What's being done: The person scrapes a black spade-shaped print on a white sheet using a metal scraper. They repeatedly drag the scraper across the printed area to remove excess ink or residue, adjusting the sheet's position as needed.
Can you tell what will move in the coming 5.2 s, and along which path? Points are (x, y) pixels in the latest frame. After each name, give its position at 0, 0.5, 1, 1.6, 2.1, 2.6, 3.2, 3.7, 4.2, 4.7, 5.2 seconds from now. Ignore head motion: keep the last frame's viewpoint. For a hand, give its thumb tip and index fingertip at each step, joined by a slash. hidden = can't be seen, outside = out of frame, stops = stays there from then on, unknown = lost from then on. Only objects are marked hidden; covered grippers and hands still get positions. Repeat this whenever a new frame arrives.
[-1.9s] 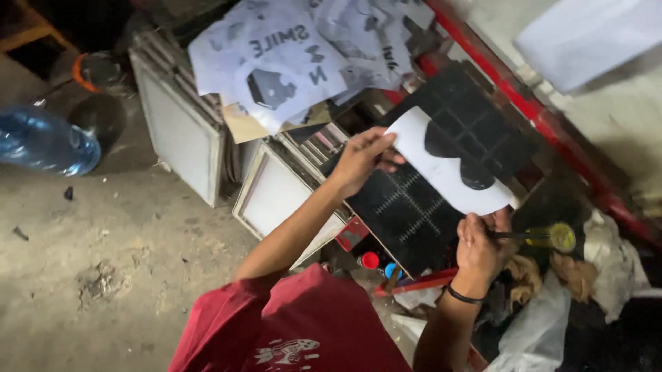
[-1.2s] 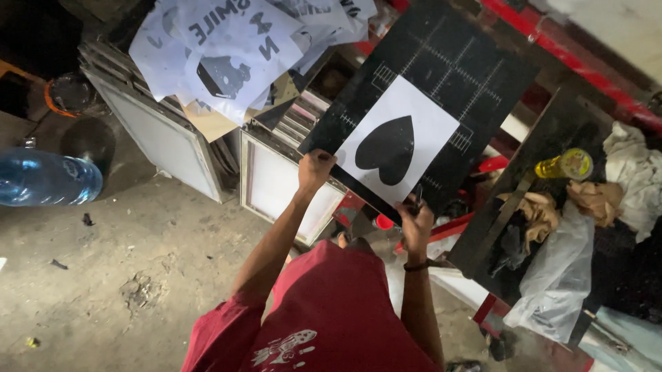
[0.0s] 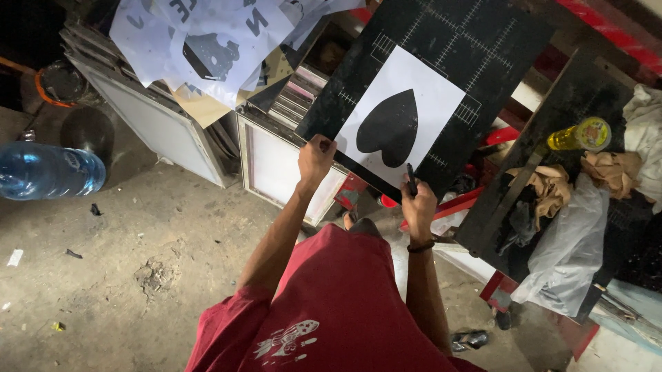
white sheet with black spade print: (398, 118) (397, 115) (394, 115) (404, 106) (406, 108) (404, 111) (399, 111) (402, 110) (405, 109) (402, 110) (399, 104)
long flat metal ruler-like scraper: (514, 191) (514, 191) (514, 191) (514, 191) (514, 191) (514, 191) (514, 191) (516, 199) (514, 196) (481, 207) (430, 208)
black marker pen: (412, 180) (413, 176) (411, 181) (428, 174) (421, 172) (447, 181) (533, 229) hidden hidden hidden hidden
left hand: (335, 145)/(330, 145) (335, 139)/(329, 139) (332, 143)/(327, 144) (340, 129)/(336, 129) (342, 133)/(336, 131) (337, 133)/(331, 131) (334, 133)/(329, 132) (337, 134)/(330, 133) (340, 133)/(334, 133) stops
right hand: (402, 184)/(406, 178) (402, 180)/(405, 175) (399, 182)/(404, 177) (412, 173)/(420, 165) (405, 174)/(415, 169) (434, 175)/(442, 177) (536, 234)/(543, 232) (502, 201)/(518, 205) (504, 193)/(519, 197) (476, 207)/(479, 215) (436, 218)/(439, 214)

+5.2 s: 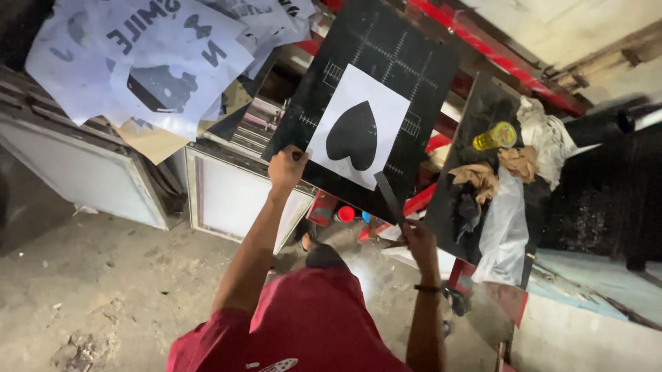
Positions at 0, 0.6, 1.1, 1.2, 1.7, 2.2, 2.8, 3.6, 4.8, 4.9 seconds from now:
long flat metal ruler-like scraper: (399, 216) (398, 200) (370, 230) (353, 243) (319, 232) (323, 223) (319, 219) (313, 218) (307, 218) (307, 218)
right hand: (405, 224)/(406, 220) (402, 206)/(400, 207) (371, 233)/(368, 233) (355, 247)/(351, 249) (323, 236)/(325, 230) (326, 227)/(327, 222) (321, 223)/(321, 221) (313, 221)/(313, 218) stops

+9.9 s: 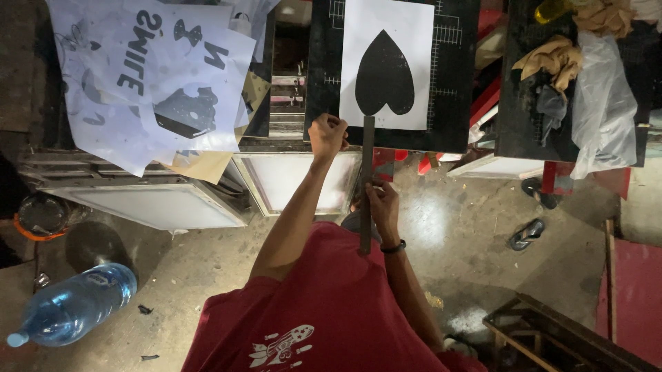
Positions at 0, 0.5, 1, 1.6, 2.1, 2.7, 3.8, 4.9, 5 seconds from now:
long flat metal ruler-like scraper: (367, 184) (367, 184) (389, 181) (398, 184) (398, 183) (398, 183) (368, 185) stops
right hand: (366, 184)/(366, 182) (365, 184)/(364, 181) (392, 183)/(390, 179) (400, 185)/(398, 182) (400, 183)/(398, 181) (399, 183)/(398, 181) (368, 185)/(367, 184) stops

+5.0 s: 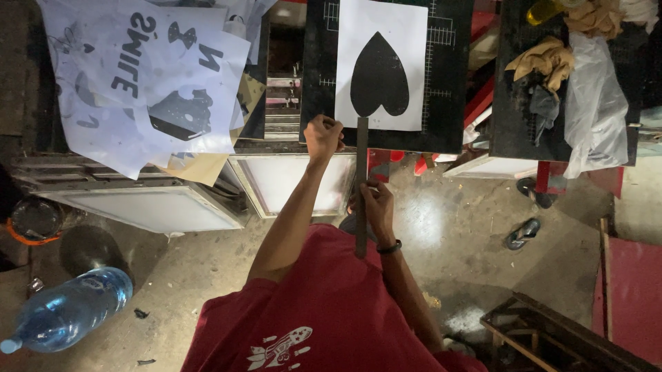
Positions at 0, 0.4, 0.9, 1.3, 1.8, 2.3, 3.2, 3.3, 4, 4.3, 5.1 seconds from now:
long flat metal ruler-like scraper: (361, 186) (362, 186) (362, 186) (361, 186) (361, 186) (361, 185) (362, 186) (362, 186) (362, 186) (371, 184) (474, 103)
right hand: (361, 185)/(360, 183) (361, 185)/(360, 183) (361, 185)/(360, 183) (360, 185)/(359, 183) (361, 185)/(360, 183) (360, 185)/(360, 183) (361, 185)/(361, 183) (362, 185)/(360, 183) (362, 186)/(361, 183) (373, 185)/(371, 183) (472, 100)/(475, 97)

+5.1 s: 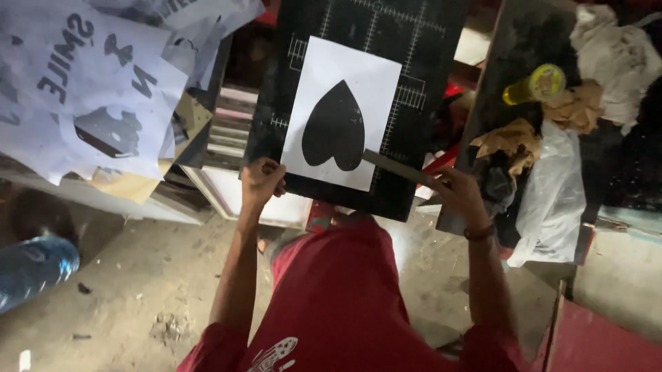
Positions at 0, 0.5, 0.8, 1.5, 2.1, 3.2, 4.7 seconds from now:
white sheet with black spade print: (340, 115) (342, 116) (344, 116) (343, 116) (342, 117) (341, 115) (329, 125)
long flat metal ruler-like scraper: (426, 180) (426, 171) (427, 169) (423, 176) (424, 178) (426, 178) (330, 162)
left hand: (283, 168)/(280, 169) (282, 169)/(278, 170) (283, 167)/(279, 169) (281, 168)/(278, 169) (282, 168)/(278, 169) (282, 166)/(278, 168) (327, 164)/(327, 158)
right hand: (424, 178)/(430, 172) (428, 172)/(433, 169) (429, 169)/(432, 165) (428, 177)/(431, 171) (427, 178)/(431, 175) (426, 177)/(431, 176) (340, 179)/(344, 180)

